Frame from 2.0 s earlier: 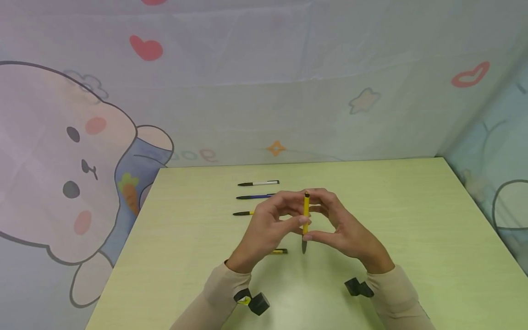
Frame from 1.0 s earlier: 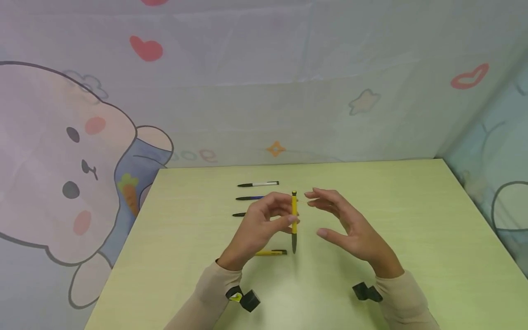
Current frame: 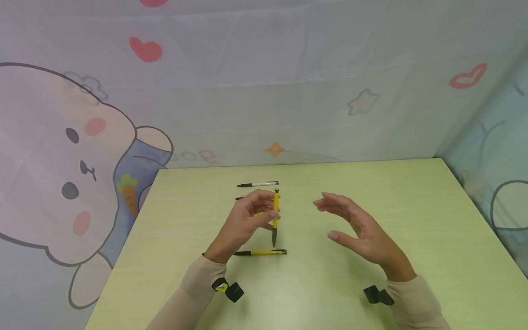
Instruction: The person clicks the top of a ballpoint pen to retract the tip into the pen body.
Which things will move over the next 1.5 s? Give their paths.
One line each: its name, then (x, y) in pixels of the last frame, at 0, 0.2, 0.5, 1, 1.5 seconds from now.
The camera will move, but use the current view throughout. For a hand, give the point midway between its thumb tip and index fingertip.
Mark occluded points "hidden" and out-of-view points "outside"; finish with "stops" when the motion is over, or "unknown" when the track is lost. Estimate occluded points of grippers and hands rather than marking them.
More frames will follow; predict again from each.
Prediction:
yellow ballpoint pen with black grip: (276, 218) (272, 218) (265, 218) (260, 217) (257, 216)
left hand: (276, 204) (272, 204) (267, 204) (263, 204) (262, 205)
right hand: (321, 212) (323, 214) (326, 218) (333, 225) (341, 230)

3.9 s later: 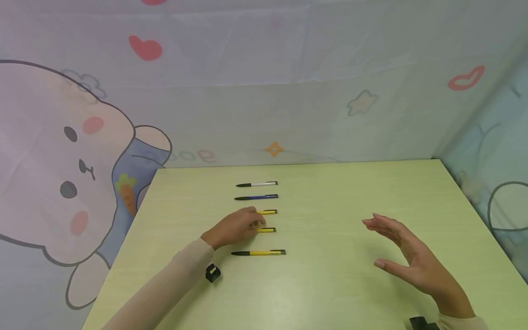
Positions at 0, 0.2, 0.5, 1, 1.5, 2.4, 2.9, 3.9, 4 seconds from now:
yellow ballpoint pen with black grip: (258, 253) (258, 253) (258, 253) (258, 253) (258, 253) (270, 252) (276, 244) (286, 231) (287, 230)
left hand: (260, 224) (260, 222) (260, 220) (263, 233) (268, 243) (273, 245) (280, 239) (289, 226) (290, 225)

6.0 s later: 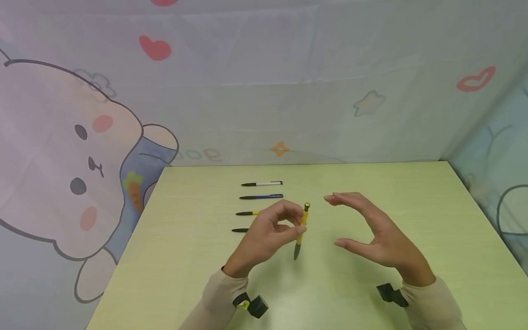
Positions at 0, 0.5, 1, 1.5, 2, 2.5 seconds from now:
right hand: (328, 215) (318, 215) (307, 215) (299, 217) stops

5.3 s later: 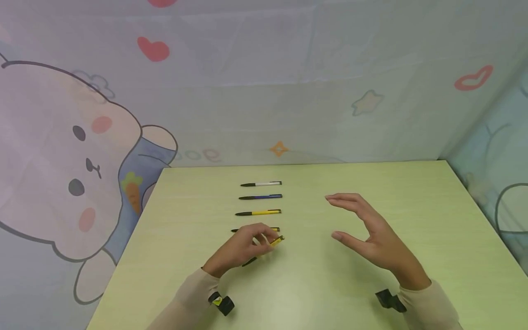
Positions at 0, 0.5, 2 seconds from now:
left hand: (274, 239) (266, 246) (264, 248)
right hand: (326, 216) (336, 217) (337, 217)

